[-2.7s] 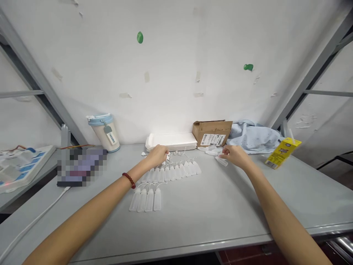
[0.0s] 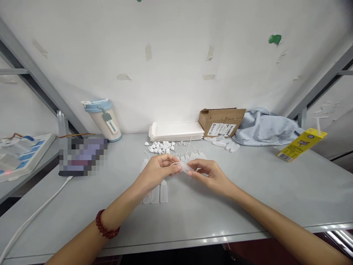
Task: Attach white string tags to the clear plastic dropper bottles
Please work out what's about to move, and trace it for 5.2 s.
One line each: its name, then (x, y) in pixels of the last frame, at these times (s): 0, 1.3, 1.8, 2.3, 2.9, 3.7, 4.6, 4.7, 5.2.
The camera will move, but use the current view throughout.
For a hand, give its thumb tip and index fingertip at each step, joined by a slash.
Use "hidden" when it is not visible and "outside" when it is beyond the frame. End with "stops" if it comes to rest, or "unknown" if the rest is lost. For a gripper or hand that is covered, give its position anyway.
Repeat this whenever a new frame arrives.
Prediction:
clear plastic dropper bottle: (186, 168) (186, 176) (190, 176) (189, 179) (174, 192) (171, 191) stops
white string tag: (176, 163) (179, 173) (185, 167) hidden hidden hidden hidden hidden (168, 178)
left hand: (182, 166)/(180, 164) (185, 171)/(180, 187) (181, 162)/(181, 168) (190, 187)/(195, 168) (172, 204)/(180, 187) (171, 198)/(171, 190) (173, 199)/(173, 187) (176, 197)/(173, 184) (172, 162)/(167, 166)
right hand: (188, 172)/(184, 170) (186, 181)/(181, 171) (189, 168)/(183, 174) (190, 168)/(180, 169) (186, 200)/(176, 193) (186, 203)/(172, 189) (187, 208)/(171, 190) (187, 207)/(171, 191) (198, 162)/(191, 162)

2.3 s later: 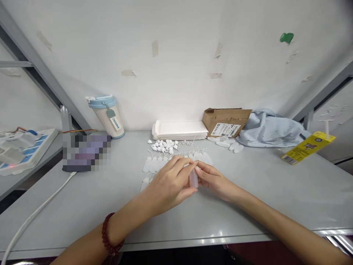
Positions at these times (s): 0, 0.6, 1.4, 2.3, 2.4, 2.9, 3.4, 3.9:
clear plastic dropper bottle: (194, 179) (179, 191) (175, 190) stops
left hand: (196, 187)/(200, 169) (177, 204)/(185, 187) (175, 197)/(175, 189) (178, 198)/(177, 186) (180, 197)/(178, 184) (176, 161)/(172, 164) (185, 146)/(188, 146) (188, 146)/(194, 147)
right hand: (195, 168)/(185, 169) (191, 200)/(180, 192) (191, 203)/(176, 188) (192, 208)/(175, 189) (192, 207)/(175, 190) (203, 162)/(196, 162) (238, 149)/(226, 142) (245, 150)/(236, 147)

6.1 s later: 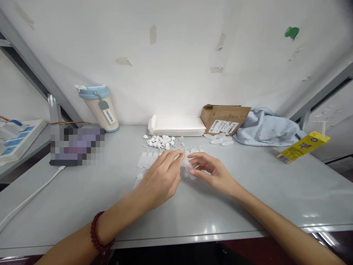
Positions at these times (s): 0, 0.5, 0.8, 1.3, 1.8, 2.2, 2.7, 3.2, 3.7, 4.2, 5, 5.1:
clear plastic dropper bottle: (189, 169) (189, 165) (190, 166) (192, 165) (193, 164) (193, 162) (192, 167) (191, 171) (192, 175) (190, 181) (185, 185) (184, 189)
white string tag: (184, 154) (186, 154) (188, 156) (189, 159) (188, 159) (191, 153) (190, 154) (189, 157) hidden hidden hidden hidden
left hand: (176, 169)/(188, 156) (179, 171)/(190, 159) (180, 174)/(191, 161) (182, 177)/(194, 165) (181, 175)/(193, 165) (184, 178)/(196, 166) (187, 180)/(194, 160) (187, 179)/(195, 162) (189, 180)/(197, 165) (187, 181)/(199, 167) (184, 192)/(192, 178) (184, 197)/(190, 187)
right hand: (192, 172)/(187, 158) (192, 169)/(188, 157) (193, 169)/(188, 155) (192, 168)/(187, 157) (193, 166)/(190, 158) (196, 163)/(192, 156) (196, 164)/(190, 158) (195, 168)/(187, 161) (194, 171)/(183, 162) (191, 175)/(182, 167) (185, 178)/(185, 182) (185, 183)/(186, 189)

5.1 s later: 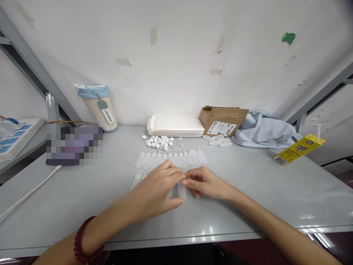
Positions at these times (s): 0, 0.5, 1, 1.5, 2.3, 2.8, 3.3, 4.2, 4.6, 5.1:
clear plastic dropper bottle: (182, 190) (175, 189) stops
clear plastic dropper bottle: hidden hidden hidden hidden hidden (216, 142) (215, 143) (215, 145) (185, 160) (185, 161)
white string tag: hidden hidden hidden hidden hidden hidden (182, 141) (167, 149) (172, 158) (172, 159)
left hand: (182, 198)/(188, 188) (175, 196)/(175, 190) (174, 197)/(176, 189) (180, 203)/(178, 189) (178, 155)/(179, 157) (180, 144)/(185, 144) (181, 141)/(182, 144) (169, 149)/(167, 150) (177, 156)/(173, 157) (179, 157)/(178, 159)
right hand: (182, 184)/(184, 189) (181, 186)/(179, 189) (181, 189)/(177, 188) (182, 187)/(178, 188) (215, 141)/(211, 143) (222, 144)/(216, 141) (223, 146)/(215, 142) (217, 147)/(211, 141) (194, 163)/(189, 156) (192, 166)/(186, 159)

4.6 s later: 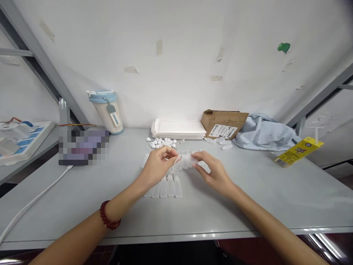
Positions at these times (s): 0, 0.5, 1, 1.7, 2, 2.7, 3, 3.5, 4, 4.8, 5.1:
clear plastic dropper bottle: (189, 160) (189, 162) (189, 163) (191, 166) (191, 167) (193, 167) (192, 167) (192, 173) (191, 191) (185, 188) (185, 188)
white string tag: (177, 159) (176, 159) (177, 160) (181, 162) (182, 162) (190, 157) (190, 156) (191, 161) hidden hidden hidden
left hand: (181, 157)/(178, 158) (183, 157)/(182, 159) (185, 159)/(184, 161) (187, 164)/(186, 168) (188, 164)/(186, 169) (187, 167)/(191, 163) (193, 174)/(195, 162) (193, 177)/(196, 167) (190, 199)/(195, 185) (188, 197)/(188, 185) (187, 197)/(188, 185)
right hand: (197, 163)/(192, 157) (195, 167)/(190, 160) (195, 168)/(190, 161) (194, 171)/(187, 164) (193, 171)/(187, 165) (195, 164)/(190, 161) (196, 163)/(190, 161) (193, 167)/(188, 166) (189, 187)/(188, 191) (189, 183)/(193, 191) (188, 184)/(193, 191)

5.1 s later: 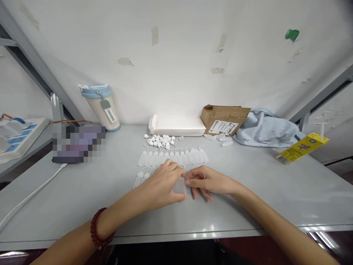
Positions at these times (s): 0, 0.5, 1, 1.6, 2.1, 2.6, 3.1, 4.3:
left hand: (185, 196)/(185, 183) (183, 197)/(185, 185) (183, 195)/(184, 184) (184, 196)/(185, 180) (173, 158)/(175, 159) (172, 144)/(176, 147) (179, 140)/(185, 138) (183, 134)/(183, 134)
right hand: (186, 182)/(190, 190) (186, 182)/(190, 189) (186, 182)/(190, 189) (187, 182)/(192, 189) (204, 153)/(215, 165) (228, 143)/(224, 140) (230, 146)/(225, 141) (229, 148)/(223, 142)

